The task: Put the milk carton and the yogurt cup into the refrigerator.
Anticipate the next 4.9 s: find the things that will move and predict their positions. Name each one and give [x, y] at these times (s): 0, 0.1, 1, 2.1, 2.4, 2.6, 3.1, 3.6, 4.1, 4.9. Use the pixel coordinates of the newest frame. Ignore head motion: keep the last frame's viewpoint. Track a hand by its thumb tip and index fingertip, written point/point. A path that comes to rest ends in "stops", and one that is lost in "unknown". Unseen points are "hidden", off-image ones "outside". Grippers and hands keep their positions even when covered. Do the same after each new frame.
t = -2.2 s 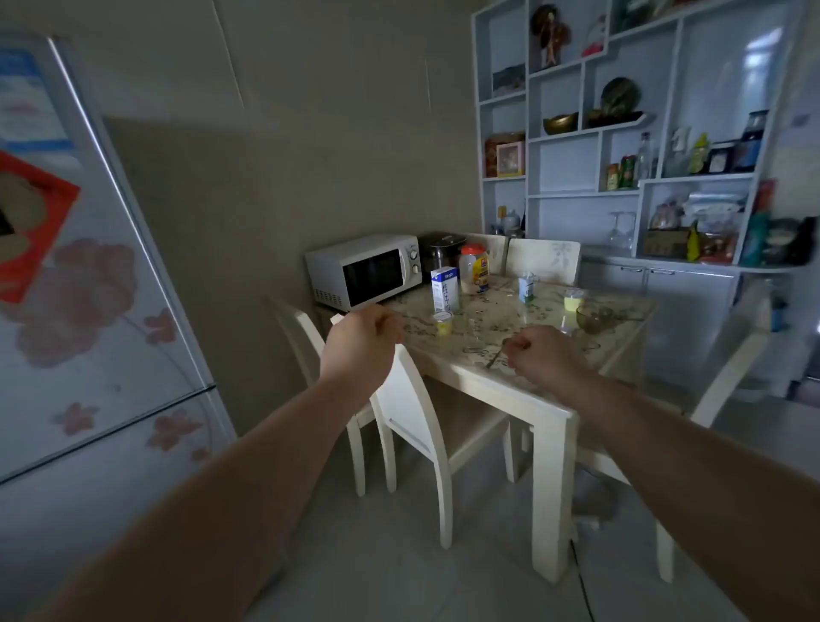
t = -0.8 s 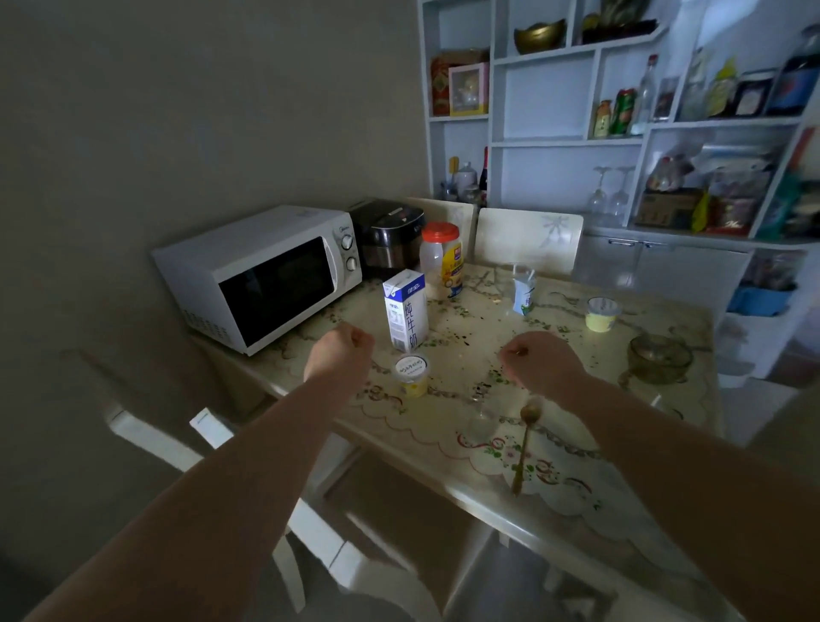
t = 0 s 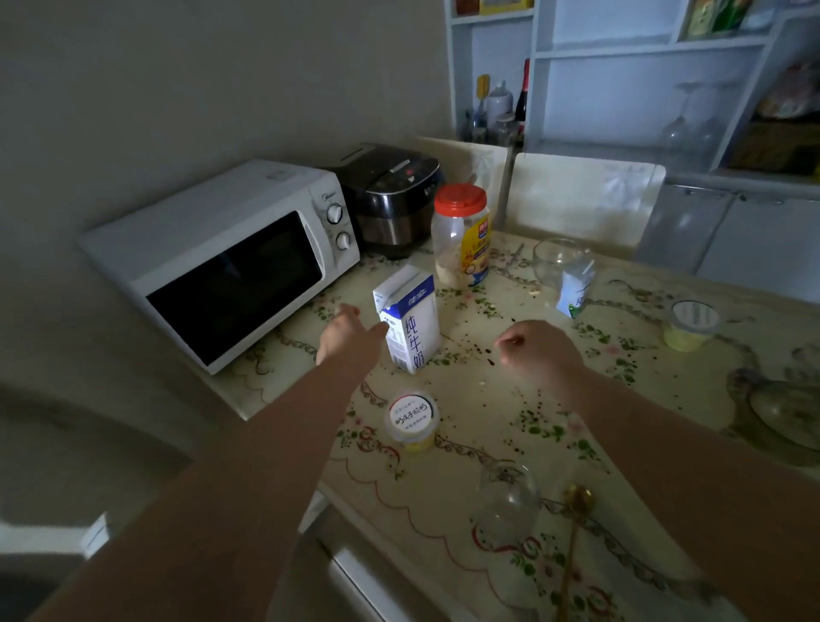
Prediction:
white and blue milk carton: [410, 319] [410, 319] [413, 315] [247, 398] [148, 467] [18, 593] hidden hidden hidden hidden
left hand: [381, 317]/[354, 307] [390, 307]/[361, 298] [421, 303]/[390, 291] [237, 377]/[167, 373] [103, 462]/[21, 462] outside unknown
right hand: [504, 340]/[491, 347] [498, 330]/[486, 337] [479, 329]/[473, 331] [364, 419]/[354, 420] [306, 478]/[295, 493] [262, 583]/outside outside unknown

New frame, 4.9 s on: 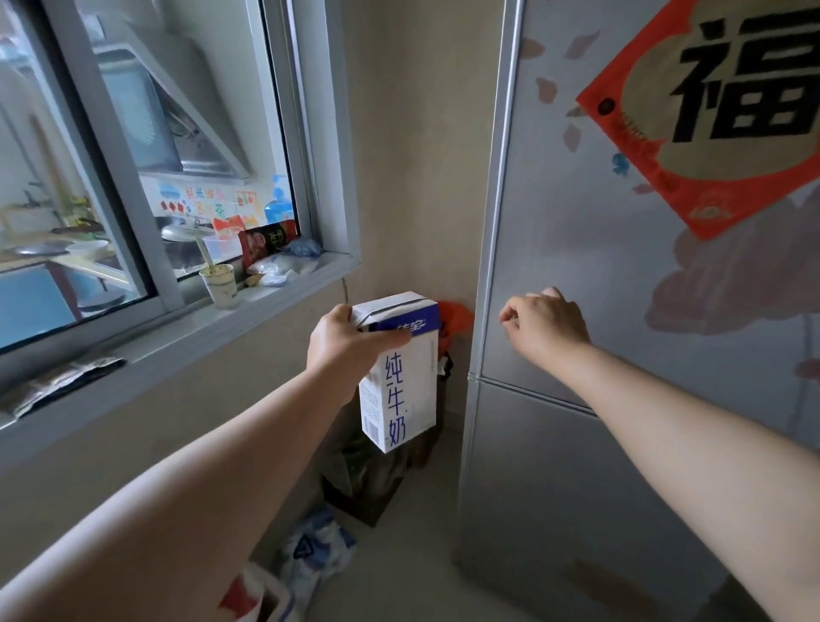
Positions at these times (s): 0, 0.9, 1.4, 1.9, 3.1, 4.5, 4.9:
white and blue milk carton: [397, 373] [394, 299] [400, 300] [396, 314] [413, 418] [775, 381] outside
upper refrigerator door with red decoration: [679, 180] [680, 169] [688, 194] [689, 210] [791, 245] outside outside
left hand: [407, 332]/[372, 323] [404, 273]/[384, 266] [412, 276]/[395, 267] [409, 290]/[392, 280] [445, 376]/[410, 352] outside/[762, 307] outside
right hand: [510, 312]/[503, 316] [484, 271]/[483, 264] [478, 269]/[485, 264] [486, 273]/[484, 270] [601, 521]/[574, 500] [803, 609]/outside outside

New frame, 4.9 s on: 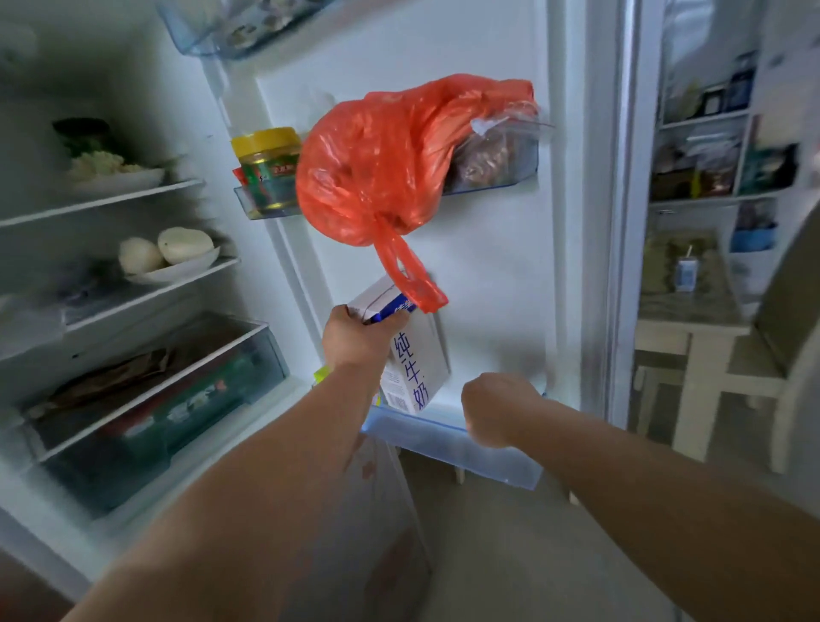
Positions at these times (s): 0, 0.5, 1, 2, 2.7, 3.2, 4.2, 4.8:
white and blue milk carton: [404, 349] [388, 367] [410, 362] [484, 341] hidden hidden hidden hidden
left hand: [404, 311]/[366, 323] [387, 332]/[363, 342] [409, 331]/[358, 329] [785, 303]/[796, 311] [720, 245]/[725, 253] [689, 227]/[693, 233] [633, 217]/[633, 219] [610, 229]/[612, 231]
right hand: [483, 410]/[484, 417] [500, 395]/[495, 400] [546, 387]/[530, 391] outside [804, 281]/[792, 286] [765, 240]/[758, 246] [689, 217]/[681, 219] [643, 229]/[653, 221]

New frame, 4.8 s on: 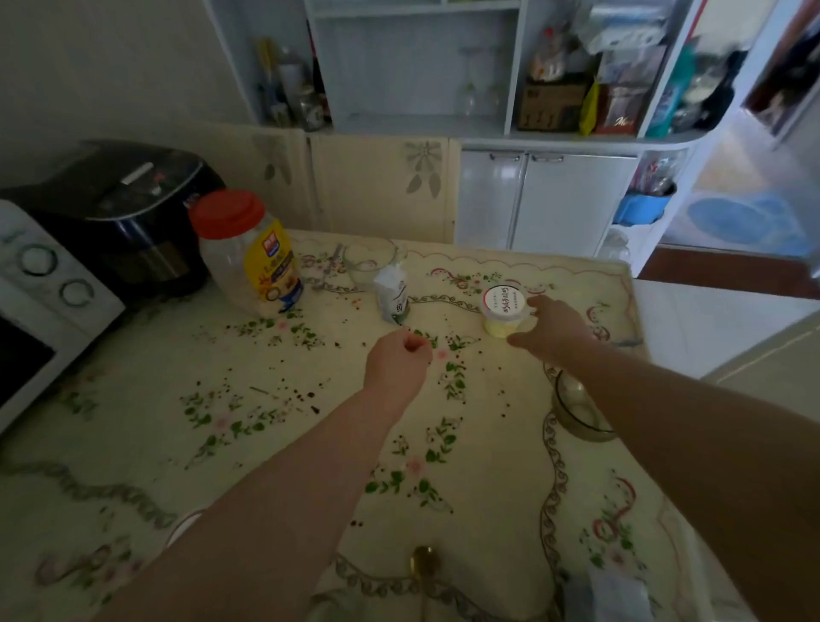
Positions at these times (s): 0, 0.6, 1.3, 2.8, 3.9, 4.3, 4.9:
yellow yogurt cup with white lid: [505, 309] [501, 302] [469, 323] [314, 476] outside hidden hidden
left hand: [426, 341]/[429, 345] [417, 348]/[421, 349] [377, 370]/[381, 369] [234, 536]/[124, 529] unknown
right hand: [505, 339]/[531, 298] [482, 322]/[518, 277] [447, 350]/[485, 297] [294, 558]/[308, 412] unknown

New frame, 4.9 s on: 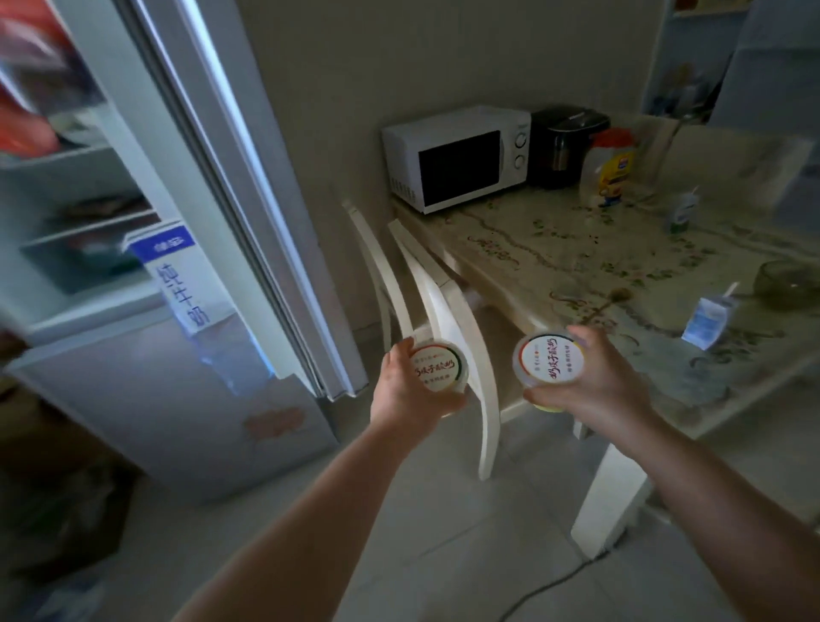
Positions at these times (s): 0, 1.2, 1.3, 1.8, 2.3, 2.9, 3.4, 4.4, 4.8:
yellow yogurt cup with white lid: [437, 369] [125, 294] [140, 302] [167, 329] [153, 347] [43, 341] [43, 341] hidden hidden
yellow yogurt cup with white lid: [551, 363] [186, 335] [191, 337] [213, 346] [206, 345] [195, 351] [132, 367] [215, 332] [223, 339]
upper refrigerator door with red decoration: [211, 192] [211, 192] [211, 192] [211, 192] [211, 192] [211, 192] [211, 192] [193, 148] [198, 150]
left hand: [464, 396]/[415, 339] [196, 300]/[161, 271] [206, 307]/[174, 279] [229, 341]/[206, 315] [224, 317]/[236, 328] [190, 299]/[193, 315] [128, 353]/[127, 365] [198, 308]/[190, 310] [190, 315]/[198, 313]
right hand: [524, 393]/[563, 328] [152, 379]/[203, 290] [150, 381]/[205, 294] [167, 389]/[222, 313] [159, 388]/[217, 305] [156, 395]/[210, 307] [100, 415]/[149, 317] [262, 344]/[299, 274] [250, 347]/[291, 277]

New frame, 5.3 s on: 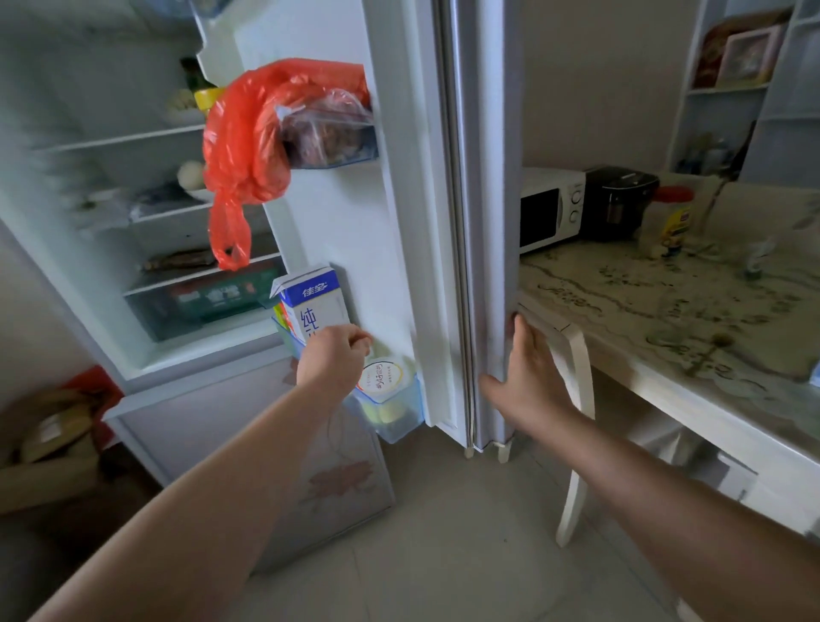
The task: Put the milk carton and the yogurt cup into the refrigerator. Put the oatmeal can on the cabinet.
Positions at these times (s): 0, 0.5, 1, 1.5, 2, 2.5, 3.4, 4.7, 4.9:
upper refrigerator door with red decoration: [384, 205] [398, 201] [323, 216] [212, 223] [128, 242] [123, 237] [134, 217] [245, 260] [245, 260]
left hand: [362, 337]/[371, 343] [383, 361]/[387, 363] [380, 374]/[348, 356] [228, 376]/[168, 371] [43, 399]/[15, 402] outside [88, 343]/[64, 298] [410, 344]/[420, 347] [497, 381]/[503, 389]
right hand: [479, 370]/[521, 306] [487, 377]/[511, 317] [438, 435]/[430, 368] [319, 446]/[287, 418] [237, 434]/[221, 408] [186, 389]/[181, 370] [172, 329]/[168, 316] [473, 418]/[479, 398] [570, 455]/[569, 428]

